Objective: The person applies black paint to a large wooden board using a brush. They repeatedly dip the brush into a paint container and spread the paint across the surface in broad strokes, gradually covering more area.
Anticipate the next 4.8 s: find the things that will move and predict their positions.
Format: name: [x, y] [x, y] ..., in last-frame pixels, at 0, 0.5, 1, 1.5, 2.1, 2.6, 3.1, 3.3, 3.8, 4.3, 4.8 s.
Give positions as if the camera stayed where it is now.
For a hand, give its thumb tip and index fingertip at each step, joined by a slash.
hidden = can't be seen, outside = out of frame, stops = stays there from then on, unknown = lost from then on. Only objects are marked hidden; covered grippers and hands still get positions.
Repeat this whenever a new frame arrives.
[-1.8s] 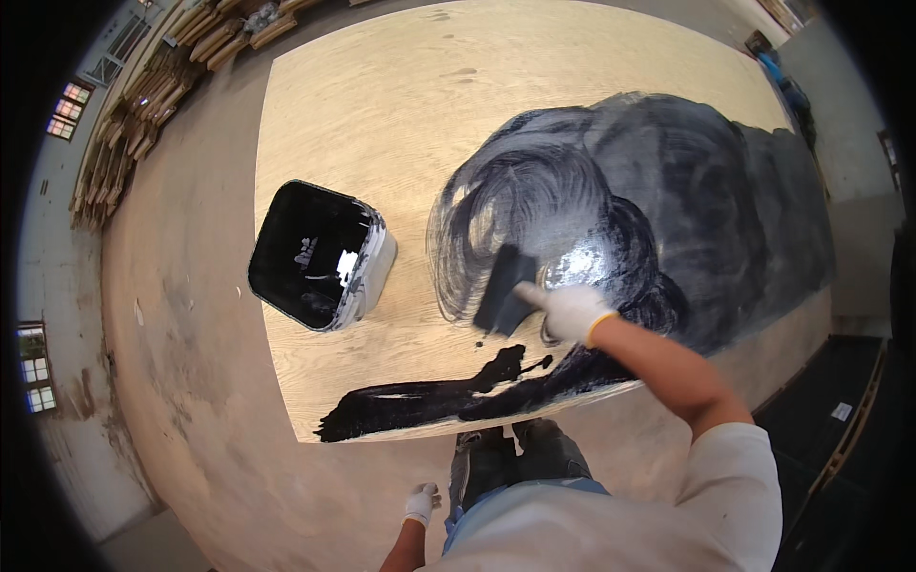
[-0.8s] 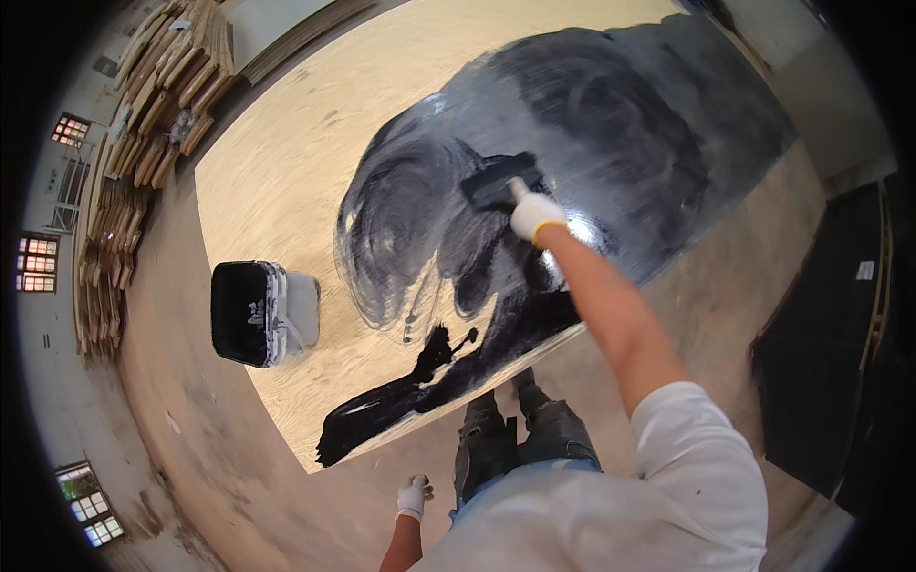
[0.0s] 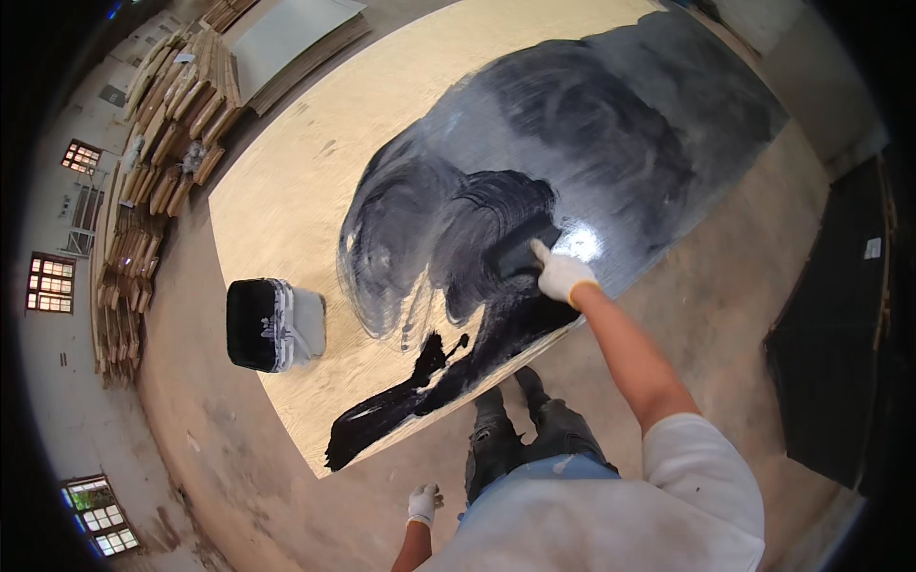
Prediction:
wide black paint brush: [524, 247] [519, 325] [585, 276] [479, 374] [530, 360] [536, 360] [576, 331] [521, 363] [468, 377] [444, 376] [455, 320]
left hand: [433, 482]/[436, 482] [444, 490]/[448, 491] [421, 480]/[425, 481] [382, 490]/[386, 489] [384, 508]/[389, 507] [427, 531]/[429, 530] [433, 533]/[434, 531] [437, 535]/[438, 533] [418, 528]/[424, 527] [397, 525]/[402, 524] [398, 527]/[403, 526]
right hand: [552, 265]/[539, 238] [548, 360]/[541, 321] [593, 317]/[592, 281] [502, 414]/[497, 377] [556, 395]/[548, 356] [570, 392]/[560, 351] [588, 372]/[582, 331] [539, 400]/[533, 359] [487, 413]/[477, 373] [472, 395]/[464, 359] [469, 350]/[466, 314]

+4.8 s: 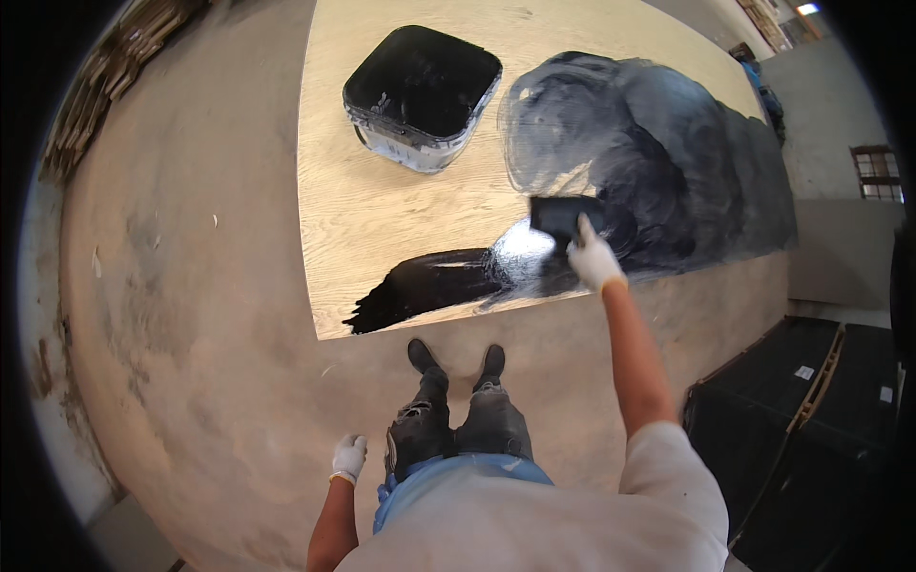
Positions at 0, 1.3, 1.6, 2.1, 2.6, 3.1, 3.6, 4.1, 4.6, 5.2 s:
wide black paint brush: [568, 219] [555, 235] [536, 308] [568, 306] [378, 312] [351, 288] [355, 245] [351, 234] [359, 318] [438, 321]
left hand: [360, 439]/[361, 440] [398, 425]/[396, 426] [396, 429]/[396, 428] [392, 423]/[389, 422] [317, 402]/[317, 399] [311, 413]/[312, 410] [307, 421]/[308, 418] [308, 423]/[310, 420] [319, 426]/[321, 424] [312, 410]/[313, 408]
right hand: [571, 251]/[577, 219] [582, 276]/[576, 236] [569, 345]/[552, 303] [581, 348]/[583, 311] [405, 360]/[399, 316] [376, 327]/[374, 287] [371, 289]/[370, 248] [380, 272]/[369, 237] [397, 357]/[381, 317] [450, 365]/[453, 321]

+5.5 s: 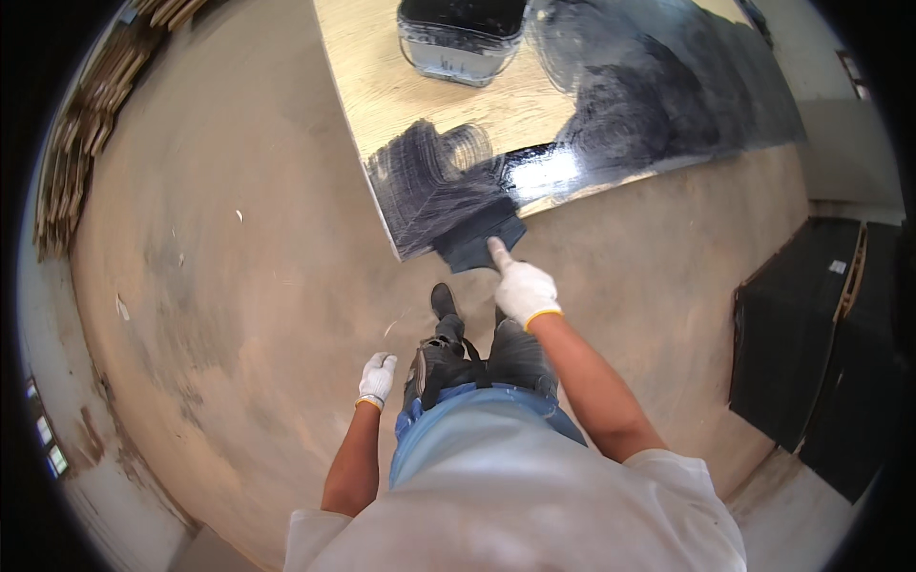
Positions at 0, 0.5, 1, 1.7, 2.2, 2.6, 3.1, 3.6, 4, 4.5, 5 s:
wide black paint brush: [479, 237] [535, 230] [566, 225] [572, 213] [640, 188] [676, 178] [511, 176] [517, 198] [494, 162] [453, 214] [447, 147]
left hand: [393, 354]/[391, 353] [401, 338]/[397, 336] [396, 336]/[394, 337] [411, 335]/[408, 337] [454, 315]/[449, 317] [462, 316]/[455, 319] [497, 277]/[489, 278] [529, 233]/[528, 241] [495, 186]/[479, 202] [452, 243]/[431, 263] [440, 164]/[427, 187]
right hand: [517, 279]/[508, 236] [550, 272]/[549, 233] [579, 275]/[576, 232] [599, 255]/[590, 219] [652, 227]/[645, 196] [685, 210]/[679, 185] [534, 215]/[522, 182] [568, 249]/[560, 219] [632, 250]/[623, 222] [667, 248]/[656, 224] [664, 217]/[652, 192]

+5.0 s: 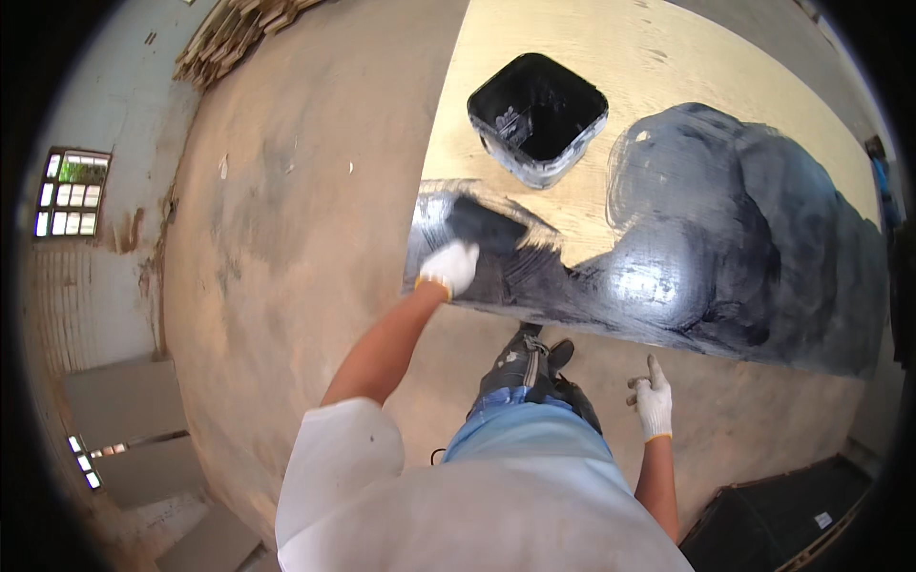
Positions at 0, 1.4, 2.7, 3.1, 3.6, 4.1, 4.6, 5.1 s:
wide black paint brush: [485, 226] [446, 179] [553, 280] [554, 272] [633, 236] [725, 237] [629, 170] [624, 140]
left hand: [467, 238]/[455, 249] [448, 201]/[436, 209] [541, 295]/[517, 298] [548, 292]/[531, 295] [633, 248]/[604, 250] [715, 241]/[697, 243] [616, 176]/[605, 176] [622, 153]/[602, 158]
right hand: [643, 385]/[651, 356] [623, 383]/[634, 354] [666, 383]/[676, 356] [711, 392]/[717, 369] [712, 403]/[719, 381] [706, 404]/[712, 383] [705, 393]/[710, 368] [696, 385]/[700, 360]

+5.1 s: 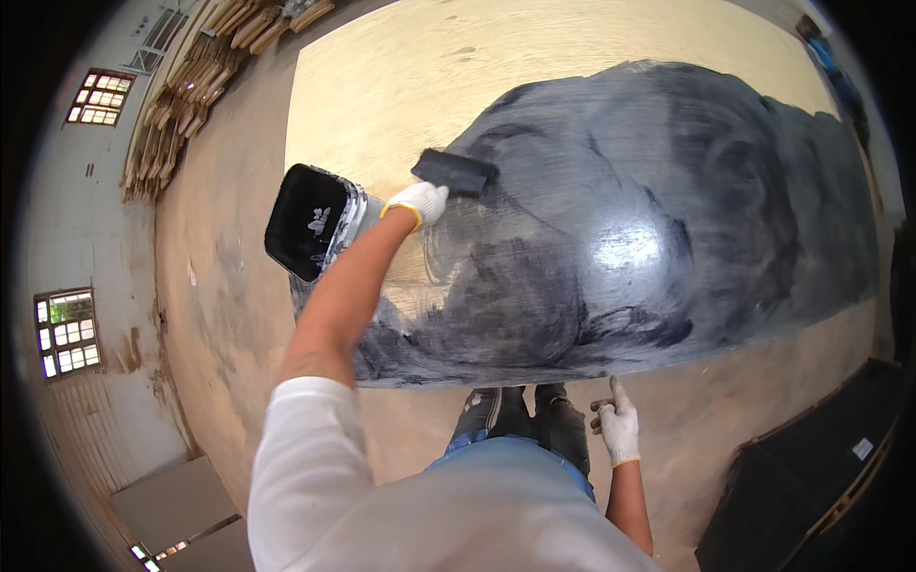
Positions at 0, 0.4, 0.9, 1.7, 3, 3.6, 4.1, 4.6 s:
wide black paint brush: [454, 174] [474, 202] [469, 205] [443, 311] [395, 327] [327, 300] [337, 324] [329, 231]
square bucket of black paint: [318, 222] [318, 222] [318, 222] [318, 222] [318, 222] [318, 222] [318, 222] [337, 219]
left hand: [451, 193]/[439, 202] [456, 208]/[436, 210] [453, 226]/[434, 230] [429, 335]/[419, 340] [380, 343]/[376, 336] [312, 311]/[309, 304] [324, 329]/[327, 319] [315, 240]/[315, 237]
right hand: [609, 408]/[616, 377] [614, 412]/[623, 381] [605, 412]/[613, 381] [606, 403]/[612, 369] [457, 459]/[477, 437] [378, 462]/[397, 449] [316, 396]/[336, 384] [337, 262]/[360, 264]

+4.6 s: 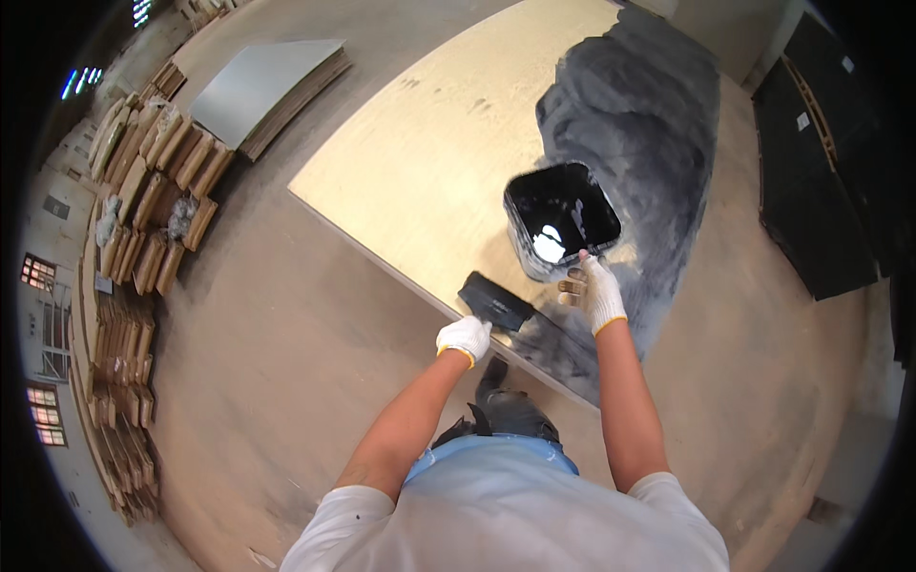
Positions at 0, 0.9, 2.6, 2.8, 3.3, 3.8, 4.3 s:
wide black paint brush: [495, 303] [474, 270] [389, 147] [381, 138] [419, 92] [469, 218] [565, 281]
square bucket of black paint: [563, 219] [400, 147] [379, 140] [382, 135] [384, 129] [375, 136] [375, 136]
left hand: [492, 322]/[477, 332] [444, 297]/[447, 296] [347, 164]/[360, 172] [349, 156]/[358, 160] [334, 150]/[352, 156] [317, 257]/[318, 260] [319, 226]/[307, 224]
right hand: [585, 256]/[582, 261] [399, 173]/[414, 172] [393, 146]/[401, 149] [388, 142]/[394, 145] [429, 131]/[440, 113] [462, 255]/[474, 238] [551, 313]/[570, 300]

